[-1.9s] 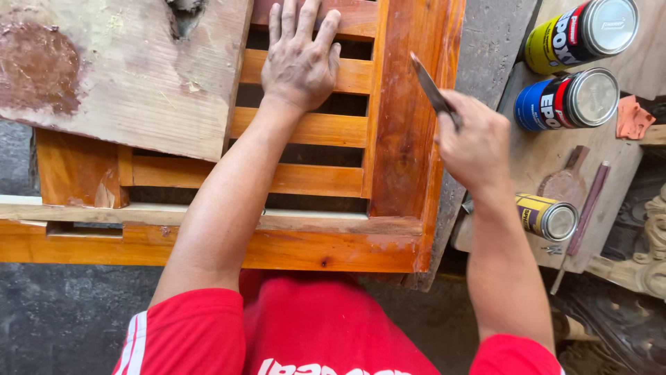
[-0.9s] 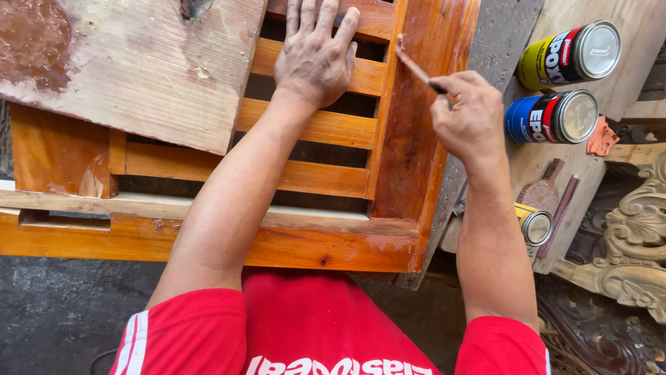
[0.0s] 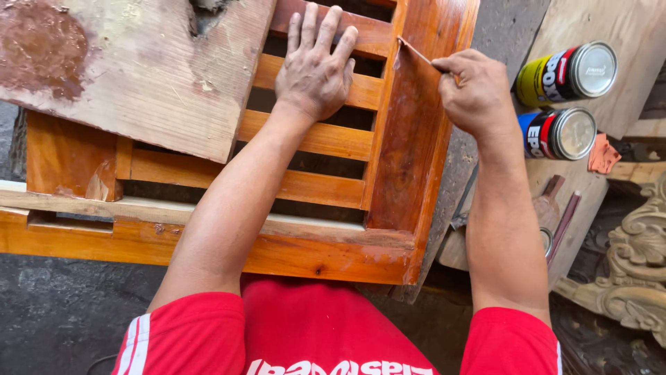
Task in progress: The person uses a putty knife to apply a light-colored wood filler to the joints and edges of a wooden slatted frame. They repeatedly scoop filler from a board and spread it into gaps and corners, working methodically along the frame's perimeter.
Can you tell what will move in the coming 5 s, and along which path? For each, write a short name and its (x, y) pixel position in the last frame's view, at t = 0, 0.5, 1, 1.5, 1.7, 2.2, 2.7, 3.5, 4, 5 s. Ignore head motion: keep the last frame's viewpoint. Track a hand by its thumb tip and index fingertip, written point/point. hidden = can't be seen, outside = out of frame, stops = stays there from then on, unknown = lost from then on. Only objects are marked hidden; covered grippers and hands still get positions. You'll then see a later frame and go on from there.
putty knife: (425, 59) (426, 60) (422, 51) (430, 41) (419, 47) (422, 33) (438, 29) (431, 30) (432, 20) (441, 27)
right hand: (450, 74)/(439, 63) (449, 73)/(438, 59) (435, 76)/(431, 58) (453, 67)/(441, 54) (442, 68)/(432, 54) (440, 58)/(434, 38) (454, 53)/(444, 39) (452, 47)/(440, 31) (446, 36)/(437, 21) (466, 39)/(456, 22)

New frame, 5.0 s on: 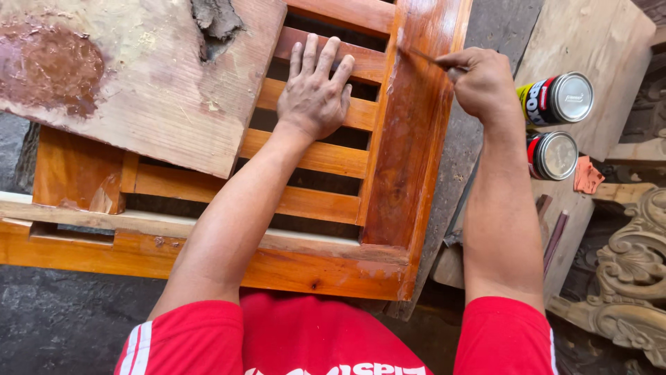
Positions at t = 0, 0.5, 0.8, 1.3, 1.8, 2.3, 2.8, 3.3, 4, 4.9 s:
putty knife: (429, 58) (421, 41) (417, 47) (423, 45) (423, 29) (421, 25) (422, 16) (422, 14) (423, 9) outside
right hand: (452, 70)/(442, 54) (439, 63)/(430, 51) (438, 65)/(427, 54) (452, 54)/(440, 41) (433, 54)/(429, 39) (445, 40)/(434, 27) (439, 37)/(429, 23) (449, 29)/(436, 16) (444, 30)/(434, 13) (428, 23)/(423, 3)

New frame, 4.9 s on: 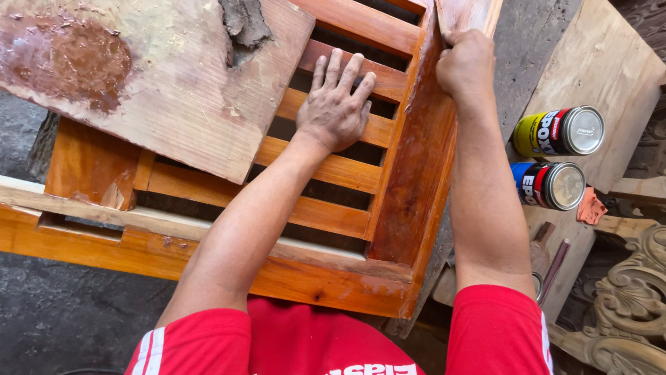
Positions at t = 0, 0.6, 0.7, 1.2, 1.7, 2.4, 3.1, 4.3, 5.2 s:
putty knife: (442, 23) (455, 30) (462, 18) (454, 11) (467, 13) outside (448, 48) (469, 3) (451, 67)
right hand: (450, 51)/(447, 32) (487, 46)/(470, 35) (493, 29)/(480, 17) (469, 29)/(466, 18) (490, 28)/(479, 16) (498, 7)/outside (481, 61)/(467, 49) (494, 15)/(477, 2) (490, 73)/(468, 58)

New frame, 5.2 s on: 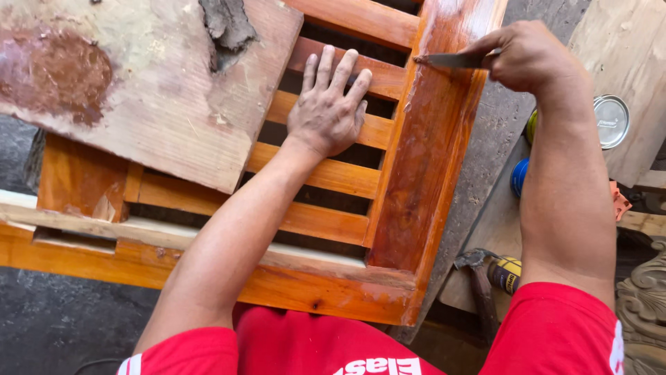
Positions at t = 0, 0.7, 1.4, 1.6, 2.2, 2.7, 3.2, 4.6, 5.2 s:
putty knife: (454, 60) (467, 26) (453, 75) (446, 111) (440, 120) (451, 71) (456, 49) outside outside
right hand: (496, 65)/(472, 49) (485, 53)/(484, 35) (476, 88)/(462, 70) (474, 114)/(449, 103) (481, 126)/(446, 111) (476, 77)/(461, 60) (491, 49)/(472, 39) outside outside

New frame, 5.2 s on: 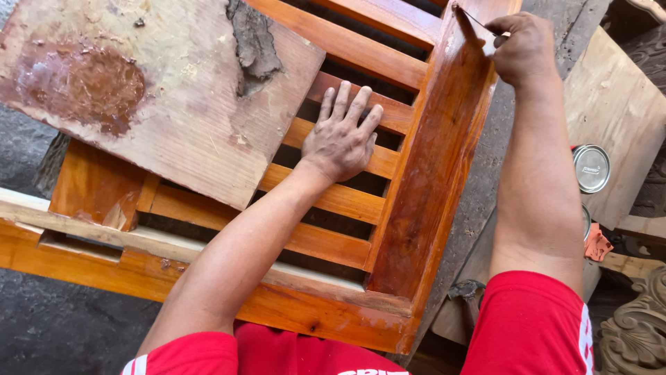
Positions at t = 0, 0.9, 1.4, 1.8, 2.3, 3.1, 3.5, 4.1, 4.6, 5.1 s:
putty knife: (479, 22) (485, 15) (484, 19) (487, 28) (512, 243) (464, 364) (458, 374) (248, 281) (38, 297) outside
varnished wooden slatted frame: (333, 198) (333, 198) (333, 198) (333, 198) (333, 198) (333, 198) (227, 197) (201, 176) stops
left hand: (372, 137)/(378, 108) (373, 136)/(379, 106) (372, 139)/(378, 109) (369, 139)/(376, 107) (380, 158)/(384, 148) outside outside outside outside outside
right hand: (501, 49)/(487, 31) (512, 31)/(492, 21) (510, 37)/(492, 22) (511, 43)/(498, 26) (506, 268)/(510, 246) (435, 360)/(430, 347) (420, 360)/(432, 351) (223, 288)/(238, 266) (12, 284)/(46, 267) outside

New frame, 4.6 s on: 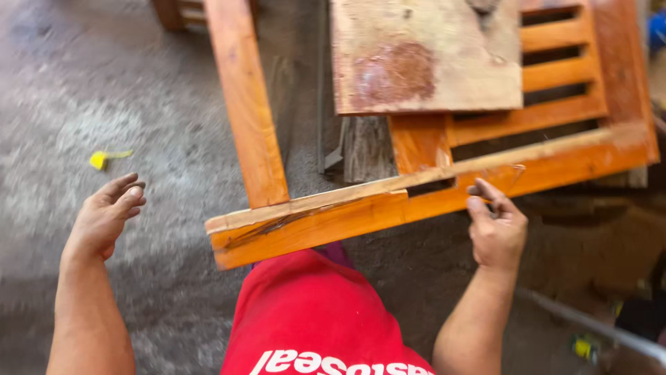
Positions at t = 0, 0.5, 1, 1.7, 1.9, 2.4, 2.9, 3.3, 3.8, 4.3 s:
putty knife: (505, 190) (429, 333) (307, 280) (291, 302) (355, 340) (420, 346) (331, 215) (247, 89) outside outside
varnished wooden slatted frame: (442, 127) (442, 127) (393, 148) (419, 149) (451, 155) (415, 100) (426, 44) (424, 22) (414, 1) outside
wooden mixing board with filler: (427, 47) (427, 47) (370, 68) (386, 37) (425, 59) (483, 107) (493, 111) (462, 43) outside outside
left hand: (136, 189)/(134, 175) (157, 55)/(165, 51) outside outside outside (273, 41)/(268, 32) outside outside outside outside
right hand: (472, 199)/(479, 182) (398, 321)/(401, 306) (287, 273)/(287, 254) (264, 280)/(272, 266) (326, 313)/(329, 298) (395, 333)/(399, 316) (351, 278)/(361, 280) (227, 65)/(240, 72) outside outside

